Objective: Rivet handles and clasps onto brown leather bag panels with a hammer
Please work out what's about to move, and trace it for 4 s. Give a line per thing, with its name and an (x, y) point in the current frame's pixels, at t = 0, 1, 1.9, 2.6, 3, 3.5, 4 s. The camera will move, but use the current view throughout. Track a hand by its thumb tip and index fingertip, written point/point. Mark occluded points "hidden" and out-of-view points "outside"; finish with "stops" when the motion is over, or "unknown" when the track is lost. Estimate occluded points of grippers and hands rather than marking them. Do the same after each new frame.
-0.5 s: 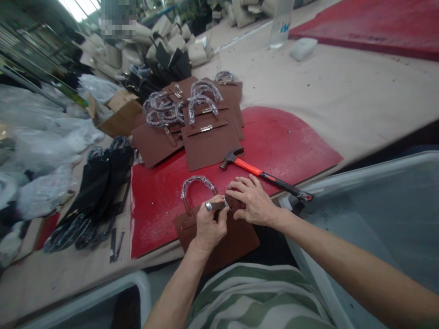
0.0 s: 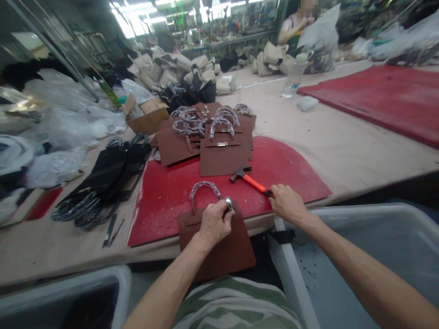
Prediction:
red and black claw hammer: (263, 189) (359, 175) (260, 189) stops
metal rivet setting tool: (228, 206) (229, 205) (224, 206) (162, 197) stops
left hand: (230, 211)/(231, 209) (229, 212)/(231, 211) (227, 209)/(229, 206) (166, 202)/(163, 206) (195, 219)/(195, 217) (187, 217)/(187, 221) (186, 213)/(188, 206)
right hand: (271, 199)/(271, 197) (310, 206)/(313, 217) (231, 225)/(225, 201) (229, 223)/(225, 202) (226, 209)/(225, 204) (227, 208)/(232, 208) (227, 204)/(222, 189)

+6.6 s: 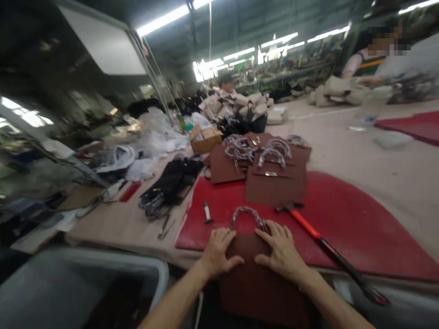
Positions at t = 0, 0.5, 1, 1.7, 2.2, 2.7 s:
brown leather bag panel with handle: (261, 279) (258, 273) (253, 262) (252, 268) (256, 272) (251, 268)
left hand: (246, 264)/(238, 236) (242, 266)/(236, 236) (242, 262)/(239, 239) (174, 222)/(175, 222) (167, 227)/(162, 231) unknown
right hand: (259, 261)/(258, 235) (257, 265)/(255, 237) (254, 262)/(253, 238) (252, 252)/(253, 234) (251, 255)/(252, 235) (252, 266)/(252, 237)

